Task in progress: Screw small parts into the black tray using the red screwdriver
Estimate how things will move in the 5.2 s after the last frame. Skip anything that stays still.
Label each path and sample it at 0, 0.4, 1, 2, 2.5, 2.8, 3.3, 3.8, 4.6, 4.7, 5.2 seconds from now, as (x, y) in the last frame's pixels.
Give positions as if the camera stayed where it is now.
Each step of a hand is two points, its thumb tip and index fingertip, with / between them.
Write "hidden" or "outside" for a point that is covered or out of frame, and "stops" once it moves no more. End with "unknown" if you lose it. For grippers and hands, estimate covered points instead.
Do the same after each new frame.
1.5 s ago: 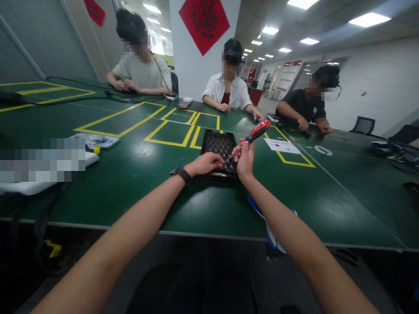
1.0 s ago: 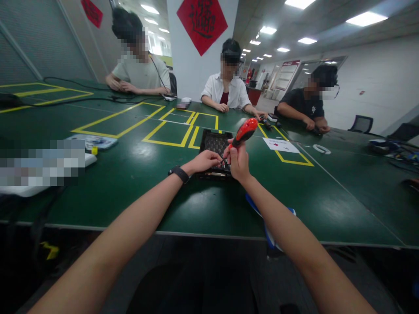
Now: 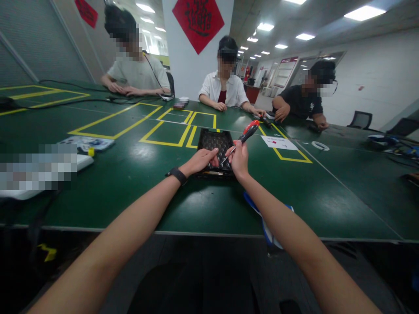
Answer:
red and black screwdriver: (244, 138) (243, 136) (245, 136) (244, 133) (232, 128) (230, 130) (232, 130) (233, 130) (226, 128) (223, 126) (207, 128)
left hand: (219, 149)/(218, 167) (218, 148)/(219, 167) (218, 148)/(219, 167) (224, 156)/(222, 160) (226, 158)/(223, 160) (225, 157)/(224, 158) (225, 157)/(224, 157) (224, 158)/(224, 160) (223, 156)/(225, 157) (222, 153)/(225, 152) (218, 147)/(221, 151)
right hand: (240, 140)/(235, 143) (240, 140)/(233, 143) (242, 139)/(235, 142) (240, 139)/(233, 140) (231, 139)/(227, 138) (225, 141)/(222, 136) (228, 140)/(225, 134) (231, 140)/(224, 135) (227, 140)/(225, 135) (225, 141)/(223, 138) (219, 155)/(215, 149)

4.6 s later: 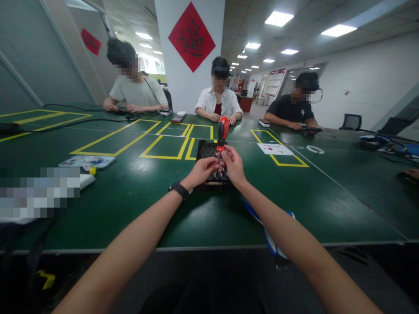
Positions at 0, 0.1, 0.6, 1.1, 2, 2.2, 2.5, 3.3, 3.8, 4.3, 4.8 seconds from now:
red and black screwdriver: (221, 140) (218, 139) (204, 142) (204, 144) (210, 145) stops
left hand: (220, 167)/(223, 167) (219, 164)/(222, 163) (215, 159)/(218, 162) (213, 155)/(217, 157) (217, 159)/(218, 157) (217, 160)/(218, 157) (215, 158)/(219, 157) (217, 160)/(219, 157) (215, 157)/(219, 160) (217, 160)/(219, 156) (215, 159)/(220, 154)
right hand: (224, 152)/(222, 147) (221, 153)/(220, 150) (217, 167)/(212, 161) (215, 173)/(216, 170) stops

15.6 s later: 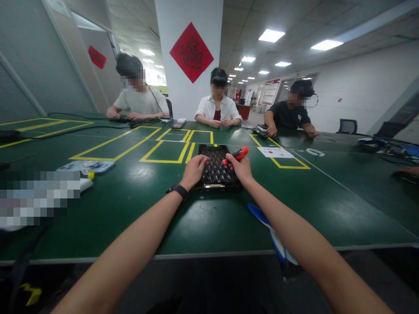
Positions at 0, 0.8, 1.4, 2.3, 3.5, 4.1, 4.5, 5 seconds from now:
red and black screwdriver: (232, 158) (237, 157) (240, 156) (240, 157) (244, 152) (248, 152) (246, 153) (251, 152)
left hand: (206, 159)/(211, 160) (211, 169)/(211, 166) (208, 169)/(214, 164) (208, 170)/(215, 163) (225, 167)/(223, 182) stops
right hand: (228, 155)/(228, 162) (240, 150)/(239, 156) (244, 149)/(240, 155) (225, 156)/(222, 161) (234, 150)/(231, 168) (240, 150)/(236, 163) (239, 150)/(235, 163) (244, 148)/(241, 160)

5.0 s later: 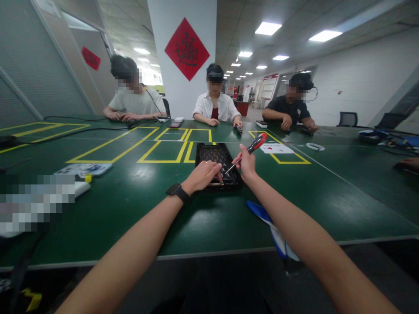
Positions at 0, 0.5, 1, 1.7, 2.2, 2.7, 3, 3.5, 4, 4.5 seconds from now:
red and black screwdriver: (249, 149) (249, 154) (240, 142) (215, 144) (202, 145) stops
left hand: (222, 165)/(223, 180) (213, 164)/(215, 170) (217, 163)/(217, 161) (220, 167)/(220, 166) (214, 163)/(217, 164) (217, 161)/(216, 165) (215, 160)/(216, 161) (217, 164)/(217, 161) (216, 162)/(217, 156) (215, 161)/(216, 159)
right hand: (242, 145)/(239, 158) (237, 150)/(238, 155) (229, 147)/(229, 151) (215, 160)/(214, 157) (216, 168)/(213, 163) (216, 178)/(217, 170) (216, 171)/(213, 174) (213, 177)/(218, 172) (215, 172)/(214, 172) (215, 168)/(212, 173)

